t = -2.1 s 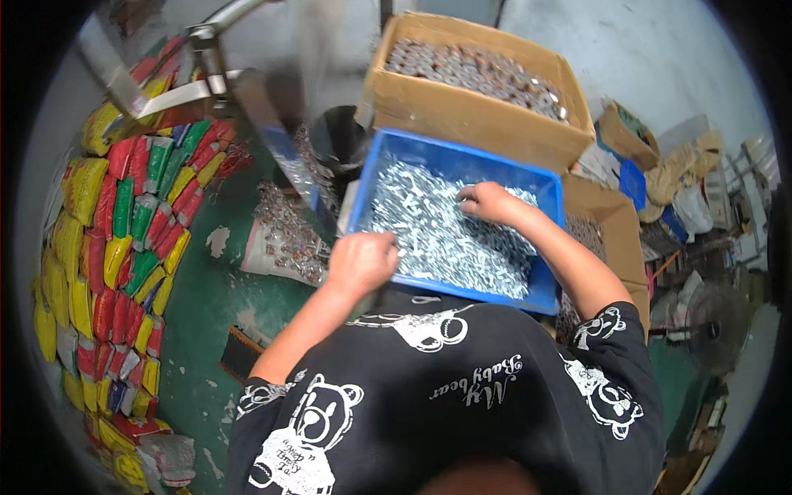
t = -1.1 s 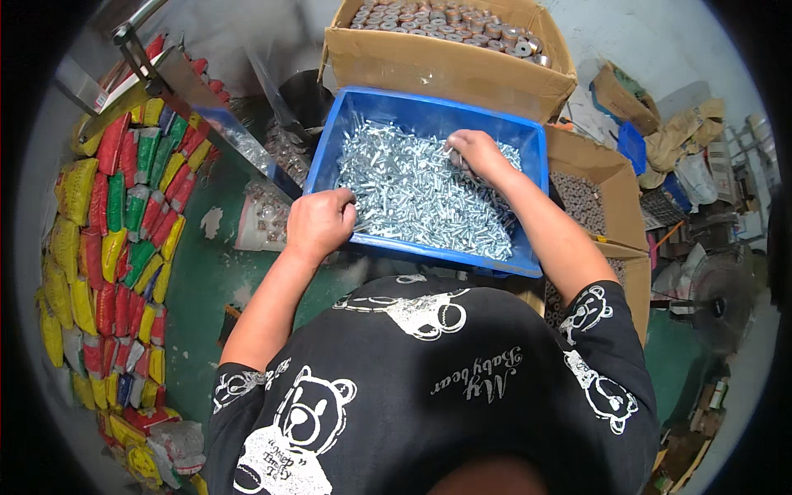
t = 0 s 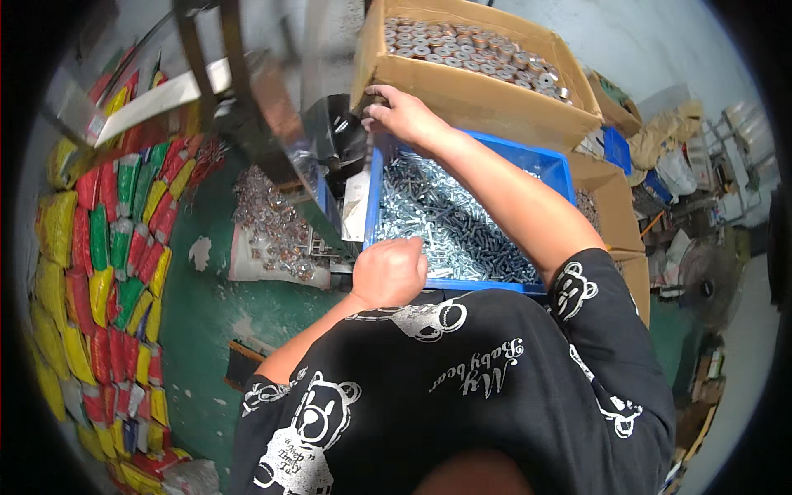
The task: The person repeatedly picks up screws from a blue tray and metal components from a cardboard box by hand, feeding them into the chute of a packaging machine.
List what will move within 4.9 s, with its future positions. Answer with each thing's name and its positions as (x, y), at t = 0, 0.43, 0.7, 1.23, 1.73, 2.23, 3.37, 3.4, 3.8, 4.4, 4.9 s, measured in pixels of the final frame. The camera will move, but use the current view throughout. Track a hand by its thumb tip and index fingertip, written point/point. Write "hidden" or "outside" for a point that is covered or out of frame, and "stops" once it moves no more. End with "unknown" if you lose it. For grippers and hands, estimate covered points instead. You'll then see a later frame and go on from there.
round metal components: hidden hidden hidden hidden hidden hidden (530, 84) (531, 85) (518, 57) hidden hidden
left hand: (417, 256)/(414, 253) (385, 247)/(389, 238) (383, 240)/(385, 234) (378, 247)/(382, 241) (374, 256)/(381, 249) (381, 267)/(385, 259) (414, 254)/(406, 259) (415, 253)/(407, 259) (414, 254)/(405, 258) (408, 252)/(401, 255) (396, 244)/(392, 244)
right hand: (372, 110)/(368, 100) (610, 234)/(602, 231) (586, 320)/(586, 319) (577, 337)/(575, 333) (540, 218)/(536, 216) (511, 239)/(512, 237) (527, 110)/(530, 103) (528, 111)/(533, 105) (526, 73)/(522, 70) (395, 144)/(386, 130) (468, 222)/(457, 214)

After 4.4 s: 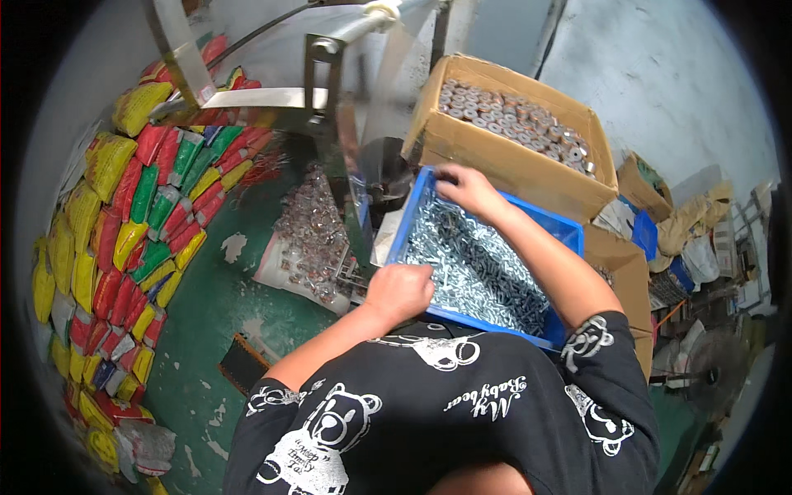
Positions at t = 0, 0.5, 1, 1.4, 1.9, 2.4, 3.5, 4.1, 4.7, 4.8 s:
small bunch of silver screws: hidden hidden (491, 250) (494, 223) (500, 217) hidden hidden hidden hidden hidden
left hand: (426, 282)/(420, 283) (418, 271)/(415, 272) (417, 271)/(417, 270) (427, 275)/(422, 276) (443, 288)/(438, 285) (429, 287)/(425, 287) (399, 271)/(403, 267) (394, 275)/(400, 272) (408, 283)/(412, 281) (407, 284)/(411, 283)
right hand: (439, 188)/(435, 175) (487, 274)/(480, 266) (494, 253)/(493, 253) (490, 217)/(493, 224) (499, 220)/(505, 217) (449, 171)/(445, 158) (564, 413)/(563, 411) (584, 284)/(578, 288) (536, 286)/(536, 287) (570, 270)/(565, 272)

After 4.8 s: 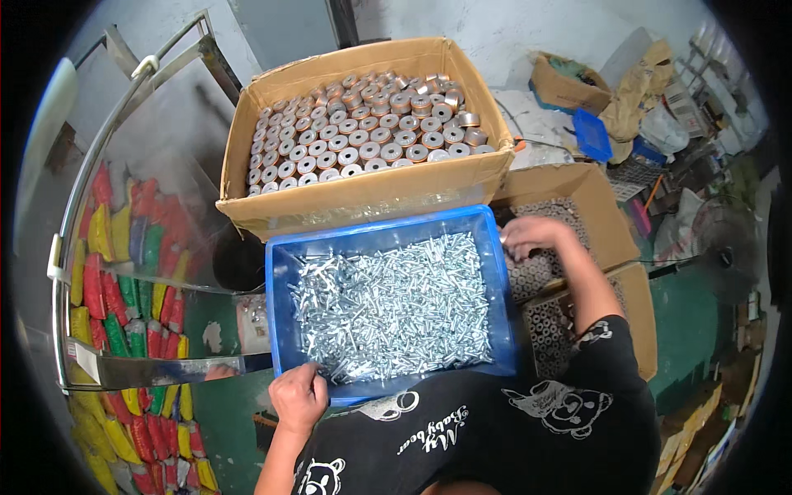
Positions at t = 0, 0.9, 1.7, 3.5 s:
left hand: (313, 376)/(316, 372) (333, 365)/(327, 370) (336, 362)/(331, 363) outside
right hand: (510, 243)/(505, 245) (478, 145)/(480, 135) (249, 226)/(256, 227) (385, 252)/(387, 246)

